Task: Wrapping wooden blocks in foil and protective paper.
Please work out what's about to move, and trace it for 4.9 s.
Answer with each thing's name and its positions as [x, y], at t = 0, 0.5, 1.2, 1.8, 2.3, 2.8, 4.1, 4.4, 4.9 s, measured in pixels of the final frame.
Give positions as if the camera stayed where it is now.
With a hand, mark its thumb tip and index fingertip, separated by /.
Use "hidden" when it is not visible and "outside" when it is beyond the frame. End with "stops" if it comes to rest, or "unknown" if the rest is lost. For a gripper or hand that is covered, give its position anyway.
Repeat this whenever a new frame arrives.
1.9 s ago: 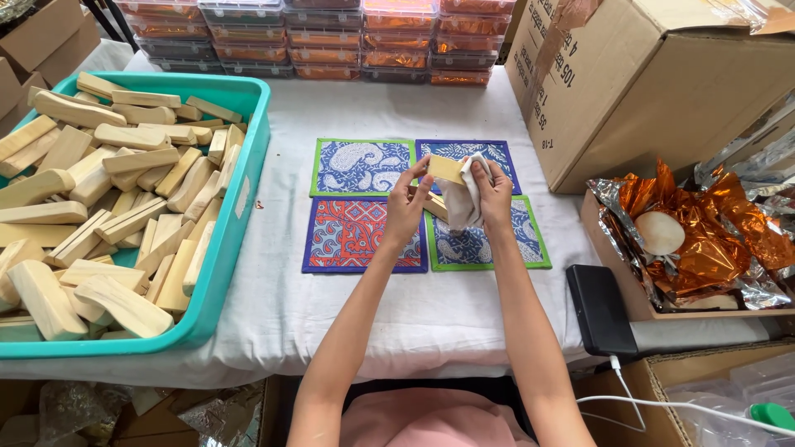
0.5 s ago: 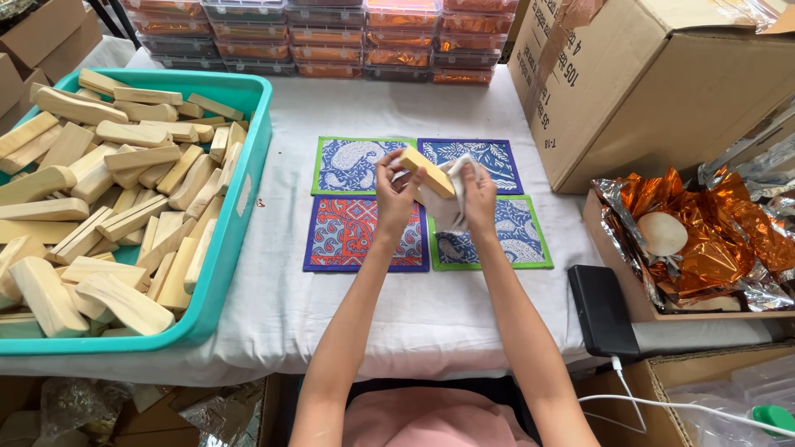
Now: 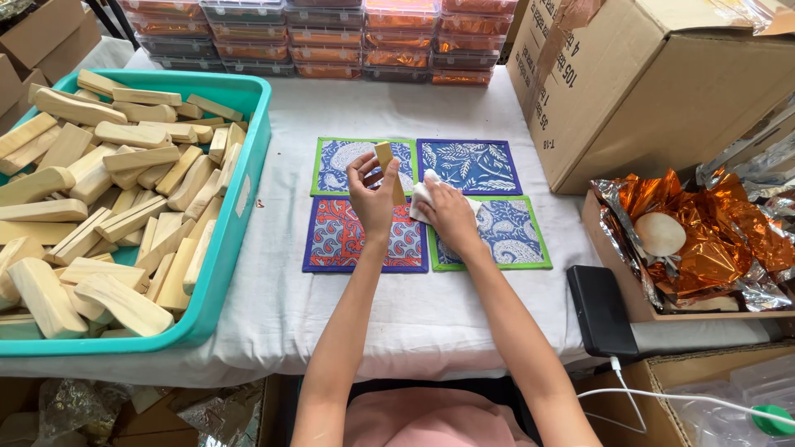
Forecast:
pale wooden block: [390, 173] [398, 188] [392, 208] [392, 208] [392, 208] [392, 208] [392, 208] [403, 196] [422, 180]
pale wooden block: hidden hidden [448, 218] [453, 196] [457, 171] [431, 184] [464, 181] [452, 192] [425, 216]
white wiping cloth: [426, 196] [434, 197] [483, 170] [456, 183] [443, 189] [448, 205] [453, 192] [456, 180] [458, 177]
left hand: [397, 161]/[374, 156] [407, 182]/[387, 169] [441, 224]/[436, 210] [457, 218]/[449, 204] [449, 205]/[424, 158] [440, 185]/[423, 151] [464, 211]/[443, 164] [413, 197]/[400, 176] [432, 188]/[407, 153]
right hand: [419, 204]/[429, 177] [433, 199]/[430, 184] [517, 159]/[509, 151] [475, 165]/[472, 158] [463, 168]/[462, 161] [450, 174]/[442, 180] [464, 169]/[460, 158] [458, 178]/[464, 159] [479, 164]/[468, 148]

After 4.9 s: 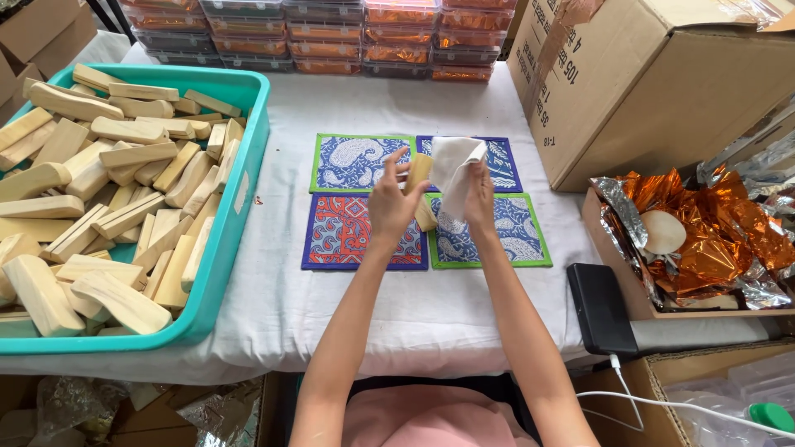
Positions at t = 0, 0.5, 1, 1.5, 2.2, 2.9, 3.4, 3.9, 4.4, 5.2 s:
pale wooden block: [419, 174] [468, 196] [431, 161] [431, 173] [412, 170] [411, 172] [410, 172] [402, 171] [407, 178] [400, 173]
white wiping cloth: [456, 173] [474, 174] [438, 190] [446, 194] [550, 164] [573, 190] [571, 190] [558, 193] stops
left hand: [430, 184]/[405, 149] [467, 220]/[464, 176] [441, 197]/[417, 147] [428, 172]/[410, 159] [397, 161]/[379, 157] [399, 162]/[381, 158] [400, 162]/[382, 158] [385, 162]/[371, 160] [387, 170]/[386, 169] [380, 171]/[387, 169]
right hand: [478, 160]/[467, 144] [493, 158]/[488, 153] [443, 172]/[434, 163] [458, 166]/[446, 165] [526, 164]/[548, 158] [536, 166]/[586, 185] [538, 175]/[584, 185] [488, 165]/[504, 156] [418, 204]/[425, 196] [423, 200]/[425, 182]

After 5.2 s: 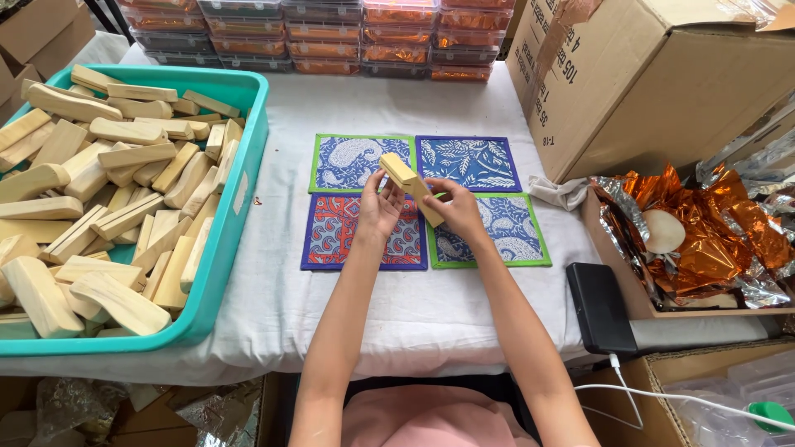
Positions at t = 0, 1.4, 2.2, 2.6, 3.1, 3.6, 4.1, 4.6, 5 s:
pale wooden block: [400, 173] [423, 174] [434, 176] [433, 175] [434, 176] [434, 178] [424, 200] stops
pale wooden block: [427, 204] [442, 187] [445, 182] [446, 181] [447, 181] [445, 180] [424, 191] stops
left hand: [380, 171]/[387, 169] [429, 179]/[414, 167] [440, 189]/[427, 168] [441, 193]/[427, 168] [440, 195]/[427, 171] [433, 195]/[411, 165] [417, 217]/[412, 177] [405, 212]/[406, 185] [407, 211]/[406, 185]
right hand: [423, 199]/[425, 181] [449, 172]/[442, 165] [449, 174]/[450, 161] [444, 177]/[448, 161] [444, 176]/[450, 159] [448, 179]/[459, 150] [437, 209]/[439, 186] [438, 212]/[438, 183] [444, 214]/[442, 189]

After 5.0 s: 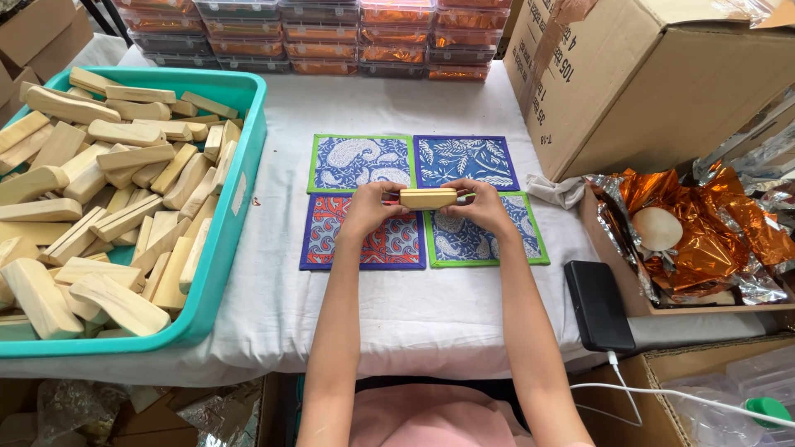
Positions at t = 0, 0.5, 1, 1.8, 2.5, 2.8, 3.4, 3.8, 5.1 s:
pale wooden block: [427, 201] [428, 203] [429, 202] [429, 204] [405, 213] stops
silver and orange foil sheet: hidden hidden hidden hidden hidden hidden hidden [690, 179] [572, 105]
left hand: [405, 212]/[405, 186] [408, 215]/[407, 187] [407, 213]/[406, 188] [407, 219]/[406, 187] [411, 194]/[402, 172] [406, 190]/[396, 165] [409, 191]/[395, 169] [409, 190]/[395, 169] [409, 183]/[393, 161]
right hand: [442, 215]/[441, 190] [443, 213]/[442, 187] [443, 214]/[442, 188] [440, 218]/[441, 190] [549, 126]/[547, 123] [669, 78]/[674, 61] [657, 180]/[665, 170] [680, 176]/[684, 171] [591, 104]/[587, 105]

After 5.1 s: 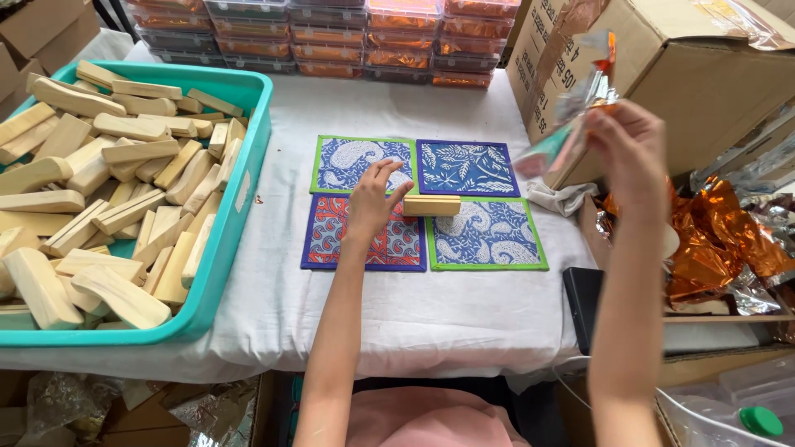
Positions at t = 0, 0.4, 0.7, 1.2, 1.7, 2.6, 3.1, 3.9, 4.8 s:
silver and orange foil sheet: [576, 114] [423, 142] [438, 174] [452, 189] [440, 181] [436, 175] [445, 174] [389, 168] [413, 159]
left hand: [413, 186]/[397, 163] [396, 166]/[398, 173] [407, 172]/[390, 147] [391, 160]/[389, 152] [403, 165]/[385, 140] [391, 162]/[366, 144] [396, 169]/[390, 138] [369, 166]/[342, 157] [397, 161]/[413, 173]
right hand: [595, 114]/[591, 115] [480, 155]/[475, 154] [474, 172]/[473, 174] [503, 180]/[491, 175] [511, 171]/[466, 166] [493, 169]/[513, 151] [497, 174]/[507, 141] [450, 183]/[462, 162] [455, 177]/[460, 174]

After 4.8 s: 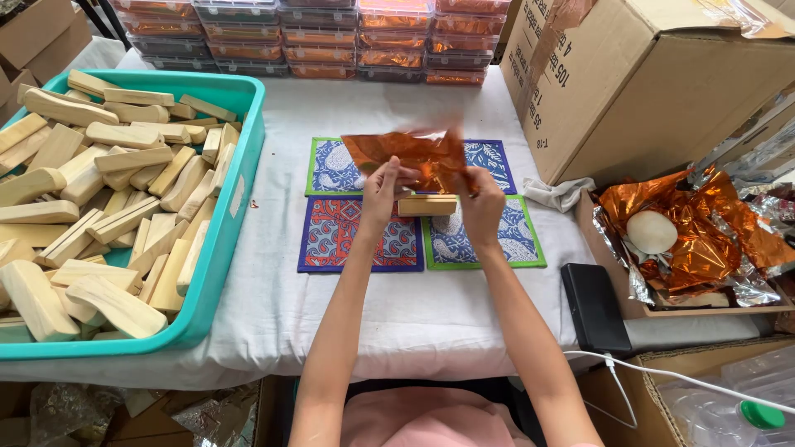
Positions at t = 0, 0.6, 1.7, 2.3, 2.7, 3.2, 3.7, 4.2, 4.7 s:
pale wooden block: [427, 207] [427, 207] [427, 207] [433, 204] [459, 184] [466, 168] [447, 176] [436, 209] [429, 212]
pale wooden block: [427, 197] [427, 197] [427, 197] [435, 197] [463, 177] [471, 163] [453, 171] [436, 201] [428, 204]
silver and orange foil sheet: [410, 158] [428, 139] [403, 159] [383, 152] [388, 155] [402, 183] [428, 193] [424, 187] [421, 186]
left hand: [393, 161]/[411, 172] [406, 165]/[412, 163] [423, 191]/[420, 187] [416, 186]/[413, 180] [427, 197]/[425, 189] [429, 216]/[420, 202] [426, 233]/[428, 186] [421, 237]/[412, 178] [415, 229]/[416, 200]
right hand: [452, 175]/[458, 171] [489, 164]/[488, 163] [451, 185]/[448, 174] [430, 219]/[456, 151] [456, 200]/[479, 149] [458, 181]/[490, 148] [447, 190]/[467, 154] [439, 221]/[436, 188] [432, 226]/[429, 199]

